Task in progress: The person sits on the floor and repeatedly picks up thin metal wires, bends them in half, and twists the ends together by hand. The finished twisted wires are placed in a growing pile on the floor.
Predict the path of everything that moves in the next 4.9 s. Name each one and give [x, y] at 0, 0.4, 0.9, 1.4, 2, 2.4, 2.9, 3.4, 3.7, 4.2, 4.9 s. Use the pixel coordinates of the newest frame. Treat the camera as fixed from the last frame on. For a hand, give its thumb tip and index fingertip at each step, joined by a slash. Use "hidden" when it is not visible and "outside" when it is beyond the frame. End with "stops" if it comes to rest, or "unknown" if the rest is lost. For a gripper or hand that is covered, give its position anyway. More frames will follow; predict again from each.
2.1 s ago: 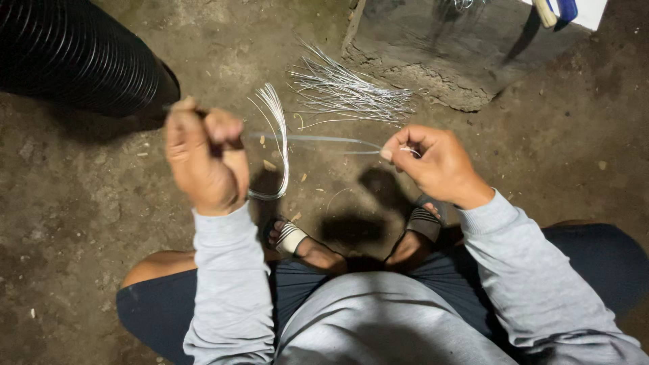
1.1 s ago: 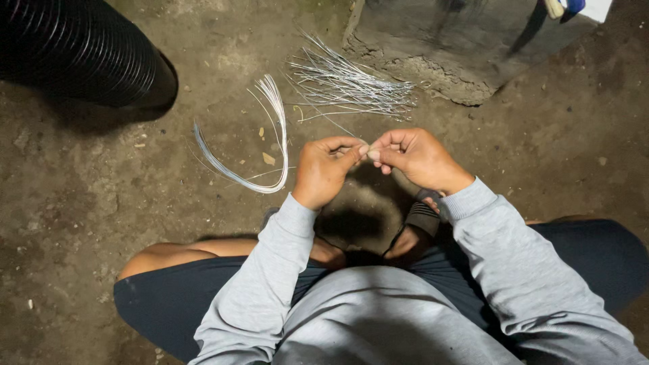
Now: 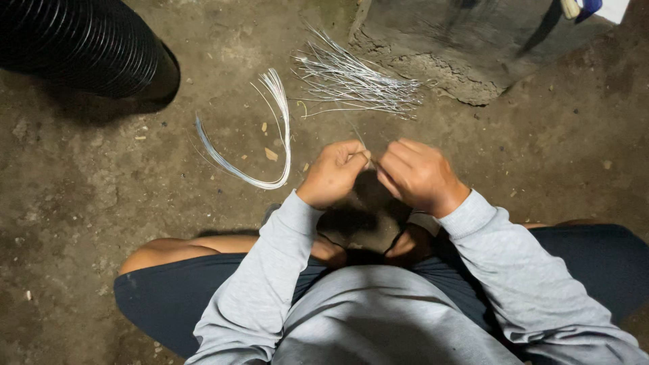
thin metal wire: [367, 154] [372, 151] [367, 152] [376, 153] [367, 153] [371, 147] [378, 153] [398, 125] [376, 98] hidden hidden
left hand: [368, 155]/[367, 167] [367, 154]/[364, 153] [369, 158]/[368, 169] [370, 159]/[369, 158] [370, 156]/[371, 167] [366, 156]/[365, 131] [375, 159]/[377, 149] [348, 150]/[348, 146] [269, 120]/[274, 126] [293, 197]/[285, 189] [278, 180]/[277, 182]
right hand: [380, 167]/[385, 160] [390, 150]/[384, 159] [386, 165]/[382, 160] [388, 152]/[382, 158] [381, 161]/[381, 157] [383, 150]/[385, 146] [397, 149]/[399, 155] [474, 90]/[472, 95] [456, 88]/[455, 91] [444, 108]/[454, 105] [378, 151]/[377, 141]

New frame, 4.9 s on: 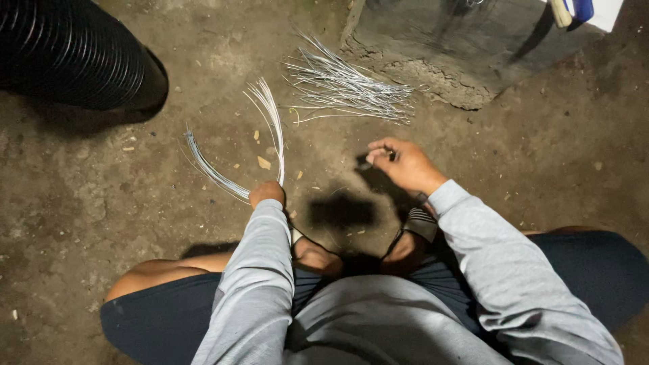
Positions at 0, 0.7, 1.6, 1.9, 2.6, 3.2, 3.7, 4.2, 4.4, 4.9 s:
thin metal wire: hidden hidden [392, 141] [397, 170] [355, 219] [341, 141] [352, 141] [314, 184] [312, 176] [296, 165]
left hand: [273, 187]/[272, 189] [272, 157]/[273, 161] [339, 160]/[322, 130] [242, 131]/[248, 114] [241, 121]/[249, 107] [331, 138]/[330, 128] [347, 151]/[347, 140] [275, 129]/[288, 120] [267, 123]/[280, 115] [167, 124]/[180, 117]
right hand: [373, 159]/[372, 149] [360, 176]/[361, 163] [394, 120]/[389, 105] [400, 119]/[397, 106] [358, 179]/[349, 173] [355, 147]/[355, 125] [360, 142]/[360, 128] [320, 194]/[322, 180] [324, 187]/[324, 180] [368, 172]/[371, 167]

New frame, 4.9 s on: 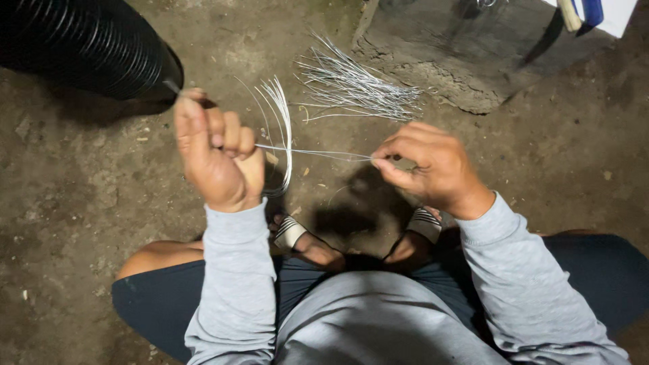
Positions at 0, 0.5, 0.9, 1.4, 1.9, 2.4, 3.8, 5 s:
thin metal wire: [309, 153] [315, 152] [319, 134] [354, 146] [360, 149] [357, 146] [367, 155] [374, 158]
left hand: [189, 108]/[201, 102] [153, 118]/[164, 110] [183, 100]/[191, 79] [369, 154]/[367, 140] [362, 151]/[362, 149] [362, 151]/[364, 153] [371, 169]/[371, 180] [378, 173]/[371, 178]
right hand: [378, 163]/[382, 159] [395, 159]/[397, 153] [391, 150]/[389, 149] [384, 149]/[380, 151] [378, 157]/[370, 158] [376, 156]/[373, 159] [387, 180]/[385, 174] [388, 175]/[383, 175]

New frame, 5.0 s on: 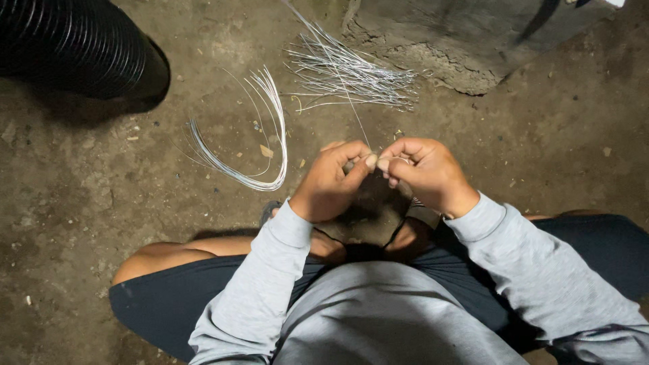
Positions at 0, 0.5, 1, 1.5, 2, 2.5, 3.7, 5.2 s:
thin metal wire: [369, 148] [371, 153] [373, 156] [406, 126] [409, 108] [390, 70] hidden hidden
thin metal wire: hidden hidden hidden hidden hidden hidden [388, 153] [329, 184]
left hand: [372, 163]/[366, 169] [365, 161]/[355, 132] [369, 161]/[368, 156] [349, 154]/[349, 150] [286, 125]/[285, 120] [293, 196]/[287, 182] [382, 171]/[384, 161] [300, 110]/[303, 97]
right hand: [383, 164]/[379, 165] [385, 170]/[389, 164] [389, 160]/[390, 158] [485, 91]/[485, 100] [469, 83]/[469, 90] [465, 79]/[462, 79] [384, 120]/[375, 112] [349, 203]/[356, 200]

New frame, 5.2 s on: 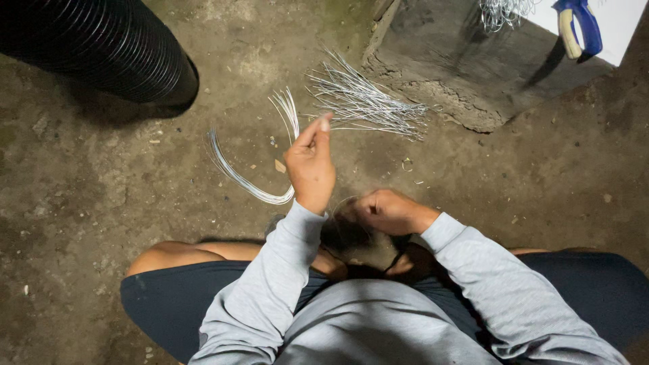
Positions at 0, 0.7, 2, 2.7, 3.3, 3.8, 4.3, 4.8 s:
thin metal wire: [343, 198] [384, 144] [334, 160] [336, 152] [366, 147] [376, 157] [376, 155] [377, 162]
left hand: [325, 125]/[328, 114] [378, 153]/[380, 146] [227, 109]/[243, 103] [210, 107]/[226, 103] [388, 166]/[382, 152] [377, 161]/[377, 160] [379, 163]/[382, 162] [382, 166]/[378, 179]
right hand: [358, 218]/[365, 216] [392, 143]/[393, 130] [402, 173]/[409, 169] [411, 173]/[412, 170] [400, 162]/[398, 163] [395, 168]/[384, 169] [393, 167]/[388, 171] [392, 184]/[396, 178]

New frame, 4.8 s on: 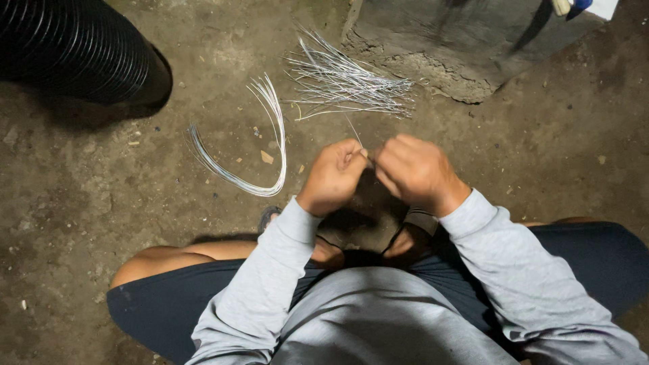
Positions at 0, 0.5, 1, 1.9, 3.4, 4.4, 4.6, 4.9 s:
thin metal wire: [362, 148] [372, 152] [368, 164] [366, 159] [381, 115] hidden hidden hidden
left hand: [368, 151]/[365, 165] [369, 156]/[368, 153] [365, 160]/[365, 171] [367, 162]/[367, 174] [319, 140]/[314, 136] [282, 181]/[281, 180] stops
right hand: [380, 169]/[382, 162] [389, 154]/[385, 159] [384, 176]/[381, 170] [380, 174]/[378, 167] [465, 92]/[464, 96] [400, 125]/[398, 117] [378, 147]/[375, 135] [362, 179]/[358, 163]

